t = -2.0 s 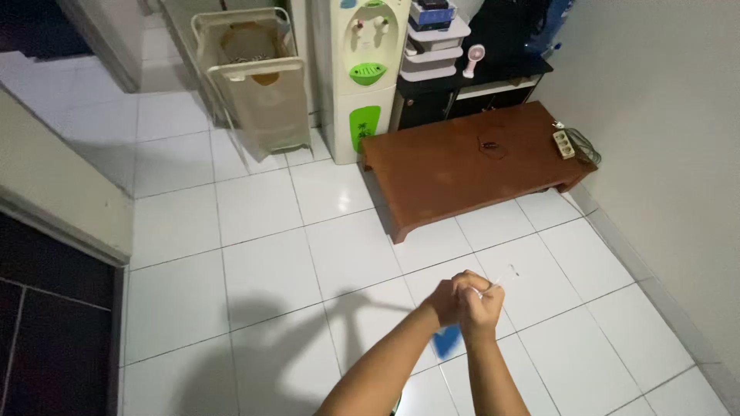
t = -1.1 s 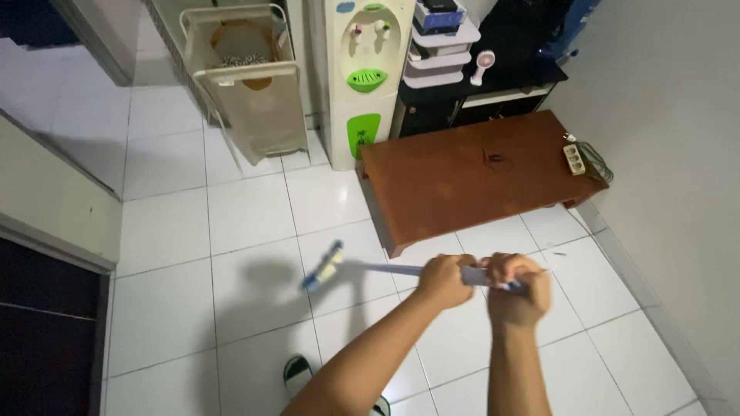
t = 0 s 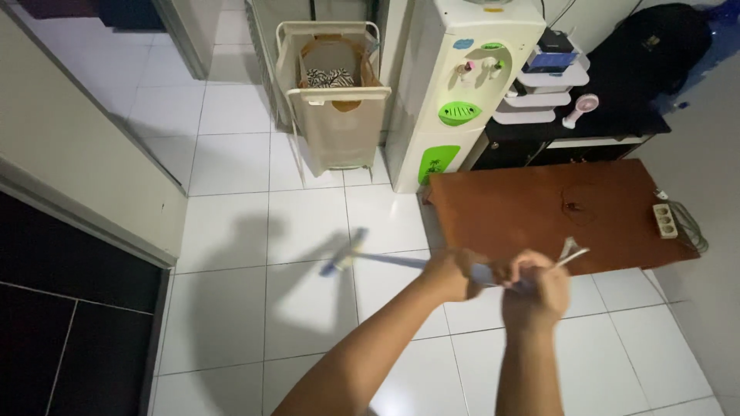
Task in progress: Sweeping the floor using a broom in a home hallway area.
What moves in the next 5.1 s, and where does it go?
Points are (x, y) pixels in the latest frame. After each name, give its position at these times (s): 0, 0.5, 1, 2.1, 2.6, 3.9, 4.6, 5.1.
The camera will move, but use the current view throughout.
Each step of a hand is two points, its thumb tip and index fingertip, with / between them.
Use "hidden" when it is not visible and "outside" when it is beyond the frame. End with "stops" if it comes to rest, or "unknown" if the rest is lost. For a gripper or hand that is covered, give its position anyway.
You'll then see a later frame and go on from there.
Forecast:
broom with blue bristles and pale handle: (399, 261) (413, 288) (316, 262) outside outside outside outside outside
left hand: (482, 281)/(483, 274) (430, 291)/(433, 286) (377, 285)/(379, 276) outside outside outside outside outside
right hand: (545, 267)/(519, 284) (440, 272)/(428, 277) (397, 282)/(389, 297) outside outside unknown

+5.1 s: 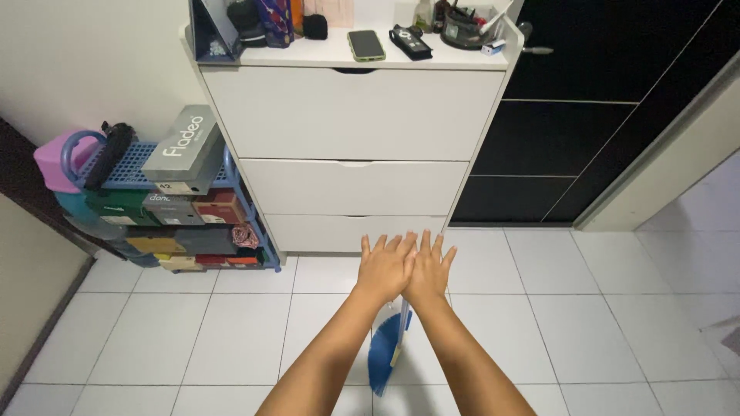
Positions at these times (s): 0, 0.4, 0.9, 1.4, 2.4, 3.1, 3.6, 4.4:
broom with blue bristles and pale handle: (402, 326) (402, 326) (403, 323) (376, 299) (429, 249) (366, 211) (426, 197) (471, 207)
left hand: (412, 256)/(412, 234) (409, 254)/(411, 232) (407, 252)/(408, 232) (368, 264)/(365, 244) (406, 262)/(421, 265) (402, 231)/(404, 223) (409, 219)/(412, 217) (470, 231)/(458, 229)
right hand: (398, 265)/(413, 235) (396, 259)/(410, 232) (394, 258)/(406, 230) (370, 218)/(372, 217) (411, 243)/(415, 253) (436, 195)/(436, 200) (381, 190)/(387, 193) (500, 174)/(500, 177)

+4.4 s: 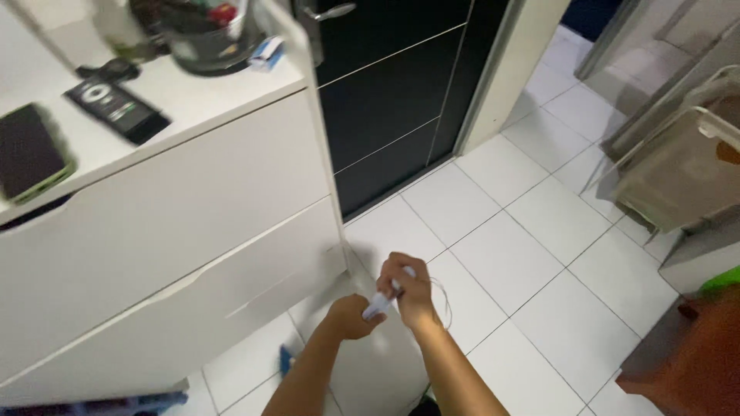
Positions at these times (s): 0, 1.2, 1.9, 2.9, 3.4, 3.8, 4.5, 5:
broom with blue bristles and pale handle: (372, 310) (492, 197) (514, 112) (552, 43) (545, 78) (568, 30) (562, 58) (594, 52)
left hand: (383, 317)/(368, 316) (491, 210)/(484, 212) (517, 136)/(508, 136) (563, 79)/(557, 80) (556, 96)/(558, 97) (570, 65)/(557, 68) (581, 81)/(587, 84) (608, 97)/(606, 97)
right hand: (390, 274)/(393, 281) (522, 164)/(523, 169) (545, 80)/(551, 85) (566, 41)/(570, 40) (572, 42)/(575, 45) (559, 37)/(565, 37) (591, 26)/(592, 32) (627, 53)/(623, 55)

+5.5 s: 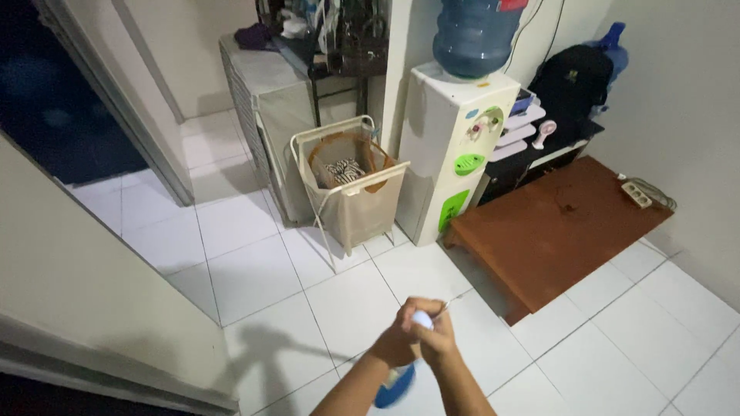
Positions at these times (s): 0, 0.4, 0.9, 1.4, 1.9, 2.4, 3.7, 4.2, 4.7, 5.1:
broom with blue bristles and pale handle: (395, 377) (334, 307) (441, 380) (367, 337) (381, 357) (407, 412) outside (485, 377) (573, 412) (430, 309)
left hand: (429, 337)/(434, 316) (383, 329)/(380, 332) (479, 330)/(482, 325) (420, 340)/(416, 336) (447, 340)/(449, 341) (445, 364)/(448, 345) outside (543, 405)/(549, 402) (596, 384)/(597, 376) (463, 342)/(469, 340)
right hand: (408, 326)/(407, 325) (399, 348)/(397, 348) (462, 301)/(459, 308) (445, 345)/(440, 345) (463, 341)/(458, 342) (436, 359)/(433, 362) outside outside (597, 355)/(586, 353) (519, 337)/(502, 345)

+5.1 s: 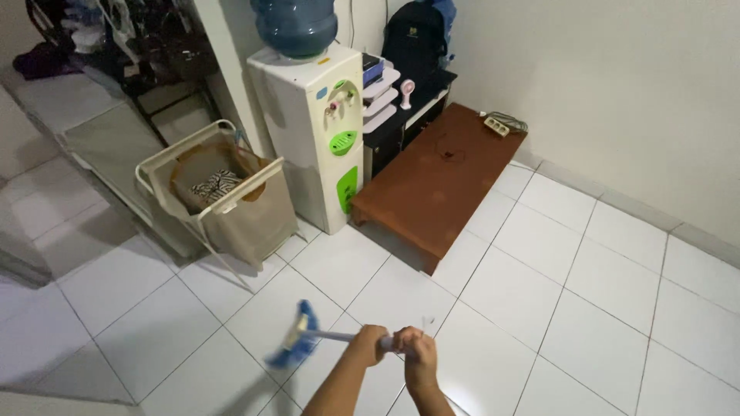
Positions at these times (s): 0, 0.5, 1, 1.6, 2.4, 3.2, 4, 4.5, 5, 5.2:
broom with blue bristles and pale handle: (335, 336) (365, 309) (300, 347) (208, 327) (139, 298) (46, 290) outside outside outside outside
left hand: (382, 350)/(387, 346) (436, 302)/(435, 300) (357, 341)/(362, 339) (277, 311)/(277, 309) (203, 311)/(195, 317) (121, 273)/(122, 260) (32, 204)/(33, 205) (1, 202)/(7, 203) (2, 133)/(8, 133) (6, 156)/(13, 148)
right hand: (417, 335)/(405, 350) (441, 286)/(428, 298) (359, 324)/(354, 334) (251, 299)/(252, 314) (170, 318)/(172, 312) (65, 259)/(62, 251) outside outside outside outside

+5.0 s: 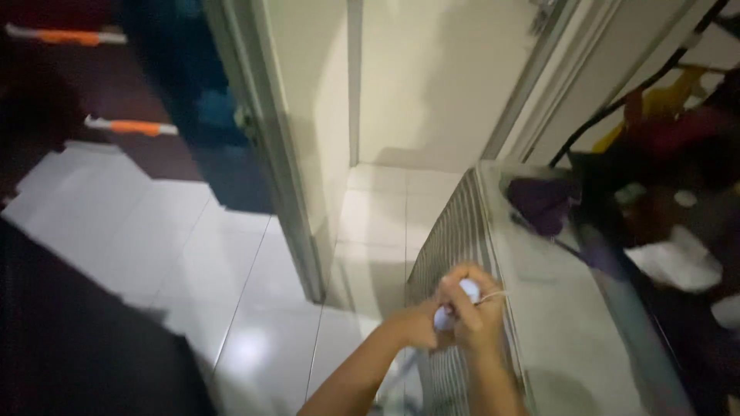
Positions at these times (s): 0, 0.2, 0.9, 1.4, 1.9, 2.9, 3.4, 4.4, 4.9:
broom with blue bristles and pale handle: (442, 318) (409, 336) (413, 269) (361, 272) (403, 223) (419, 206) (432, 242) (482, 267) (449, 199)
left hand: (453, 339)/(451, 322) (428, 349)/(438, 328) (421, 282)/(421, 271) (406, 299)/(400, 294) (422, 260)/(421, 247) (450, 248)/(446, 240) (484, 243)/(493, 232) (534, 269)/(544, 262) (473, 244)/(468, 239)
right hand: (447, 281)/(450, 289) (413, 298)/(415, 311) (428, 246)/(426, 252) (407, 276)/(406, 286) (419, 255)/(420, 259) (452, 241)/(456, 253) (471, 205)/(469, 222) (523, 215)/(519, 231) (478, 237)/(476, 250)

